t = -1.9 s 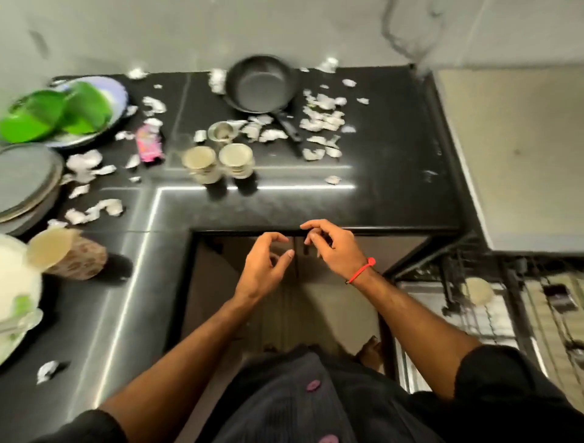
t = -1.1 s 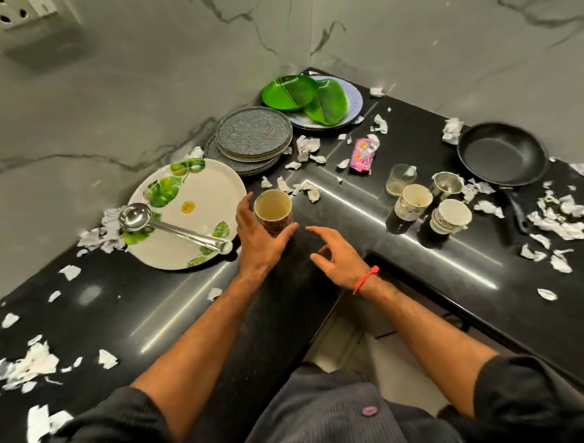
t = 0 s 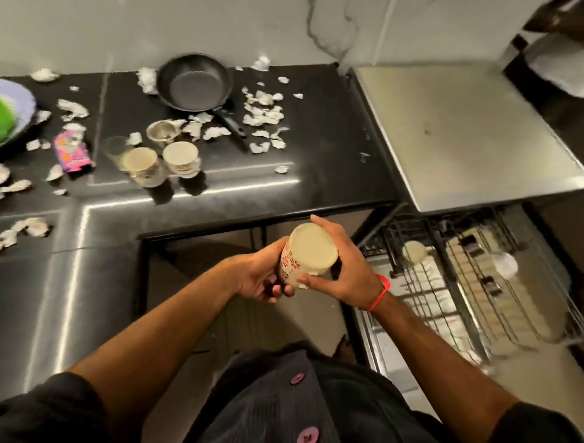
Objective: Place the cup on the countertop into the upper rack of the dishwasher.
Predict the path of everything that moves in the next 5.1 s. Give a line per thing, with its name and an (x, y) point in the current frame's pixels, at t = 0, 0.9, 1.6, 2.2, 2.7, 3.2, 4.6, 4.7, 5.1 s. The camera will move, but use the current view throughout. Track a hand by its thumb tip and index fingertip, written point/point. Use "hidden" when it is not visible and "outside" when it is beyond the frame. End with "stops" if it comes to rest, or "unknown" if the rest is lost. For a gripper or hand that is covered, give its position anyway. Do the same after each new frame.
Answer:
tall cream cup with red flowers: (308, 254) (443, 288) (433, 294) stops
small white cup with yellow trim: (143, 166) (143, 166) (143, 166) (143, 166) (143, 166) (143, 166) (277, 233) (306, 234) (421, 252)
left hand: (301, 236)/(307, 287) (445, 273)/(433, 269) (440, 272)/(432, 268) (359, 250)/(350, 242) (189, 233)/(182, 224) (156, 185)/(125, 169) (269, 214)/(272, 251) (296, 214)/(295, 252) (415, 230)/(402, 264)
right hand: (307, 276)/(322, 219) (439, 302)/(450, 278) (439, 310)/(445, 283) (391, 247)/(389, 237) (243, 217)/(235, 205) (187, 183)/(175, 170) (271, 253)/(277, 209) (296, 252)/(307, 209) (410, 262)/(424, 238)

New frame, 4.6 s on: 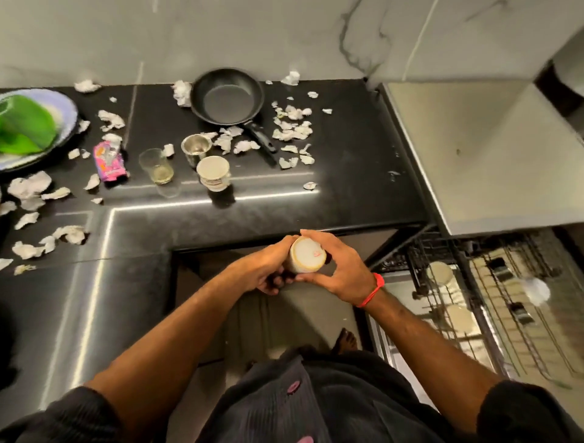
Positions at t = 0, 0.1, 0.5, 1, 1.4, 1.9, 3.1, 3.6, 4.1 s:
small white cup with yellow trim: (307, 255) (334, 257) (446, 280) (512, 325) (498, 335) (495, 340) (490, 343) stops
left hand: (298, 234)/(299, 272) (325, 235)/(322, 274) (447, 255)/(431, 290) (520, 305)/(500, 302) (517, 309)/(500, 307) (520, 313)/(503, 311) (452, 272)/(452, 267) (296, 228)/(294, 214) (220, 205)/(197, 183)
right hand: (300, 276)/(307, 230) (326, 276)/(337, 231) (441, 290)/(456, 264) (506, 331)/(523, 321) (495, 337)/(509, 335) (491, 344)/(506, 336) (482, 273)/(474, 273) (330, 214)/(326, 205) (247, 195)/(242, 182)

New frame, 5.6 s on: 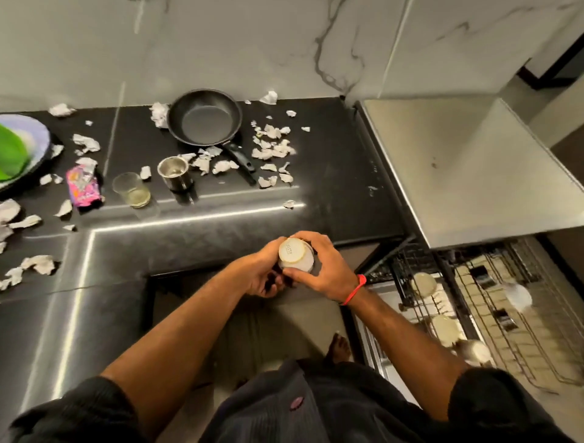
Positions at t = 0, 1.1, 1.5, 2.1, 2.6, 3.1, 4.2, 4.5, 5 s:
small white footed teacup: (296, 255) (464, 327) (458, 325) (461, 325) (460, 325) (454, 317) (465, 329) (465, 329) hidden
left hand: (292, 238)/(297, 279) (481, 296)/(472, 298) (484, 297)/(476, 297) (467, 296)/(463, 296) (462, 305)/(455, 306) (466, 310)/(458, 310) (446, 280)/(450, 281) (373, 247)/(374, 241) (216, 225)/(209, 216)
right hand: (289, 270)/(297, 238) (472, 330)/(480, 320) (466, 329)/(473, 319) (471, 334)/(474, 315) (469, 341)/(465, 328) (460, 325)/(464, 310) (473, 301)/(462, 290) (401, 258)/(389, 248) (247, 217)/(235, 202)

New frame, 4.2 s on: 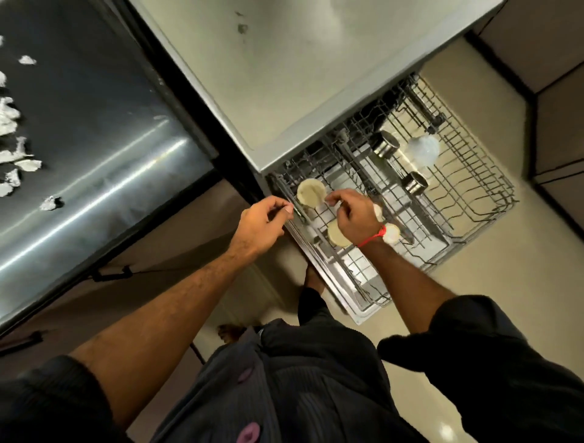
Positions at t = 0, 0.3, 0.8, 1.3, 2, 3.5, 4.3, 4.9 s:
small steel cup: hidden outside outside outside outside (370, 190) (354, 192) (355, 195)
left hand: (285, 206)/(289, 207) (154, 225)/(151, 217) outside outside outside (343, 198)/(346, 181) (339, 199)/(340, 191) (266, 210)/(274, 200)
right hand: (339, 207)/(325, 198) (202, 218)/(177, 214) outside outside outside (361, 201)/(380, 177) (348, 207)/(358, 183) (309, 198)/(306, 193)

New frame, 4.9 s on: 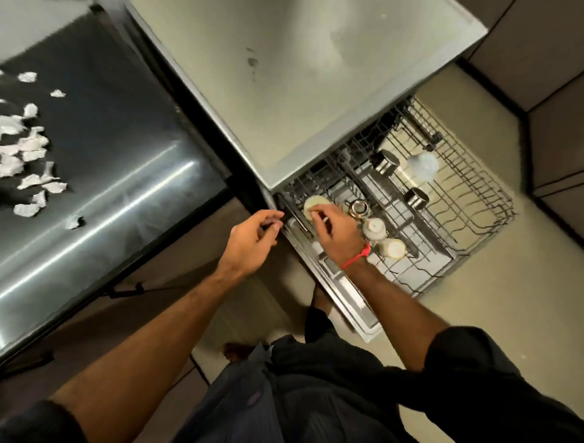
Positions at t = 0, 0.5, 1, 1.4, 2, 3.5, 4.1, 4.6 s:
small clear glass: outside outside outside outside outside (315, 227) (346, 184) (340, 188)
left hand: (276, 225)/(283, 215) (41, 307)/(33, 288) outside outside outside (296, 224)/(296, 229) (339, 194)/(338, 193) (328, 200)/(327, 199)
right hand: (316, 213)/(312, 208) (78, 278)/(73, 260) outside outside outside (308, 244)/(319, 211) (341, 195)/(351, 174) (337, 201)/(345, 178)

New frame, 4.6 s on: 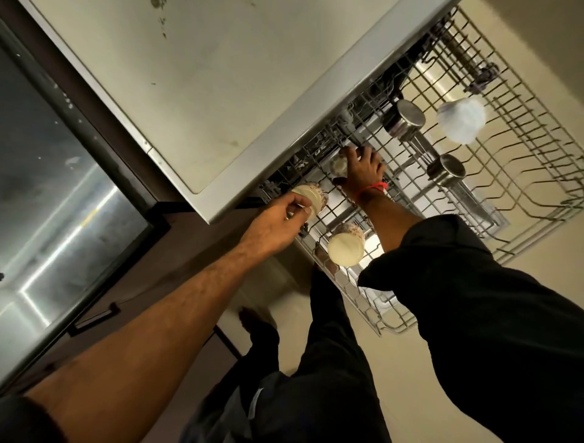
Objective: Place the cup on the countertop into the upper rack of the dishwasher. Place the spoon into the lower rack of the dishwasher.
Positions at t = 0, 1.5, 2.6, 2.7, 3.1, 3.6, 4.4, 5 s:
grey wire dishwasher upper rack: (415, 174) (415, 174) (415, 174) (415, 174) (415, 174) (415, 174) (415, 174) (404, 188)
left hand: (308, 209)/(310, 204) outside outside outside outside/(158, 426) outside/(318, 440) (476, 340)/(416, 311) (442, 302)/(407, 285)
right hand: (336, 185)/(346, 150) outside (40, 378)/(8, 371) (96, 361)/(66, 355) (285, 361)/(264, 347) (471, 371)/(485, 333) (540, 303)/(541, 233) (476, 265)/(475, 248)

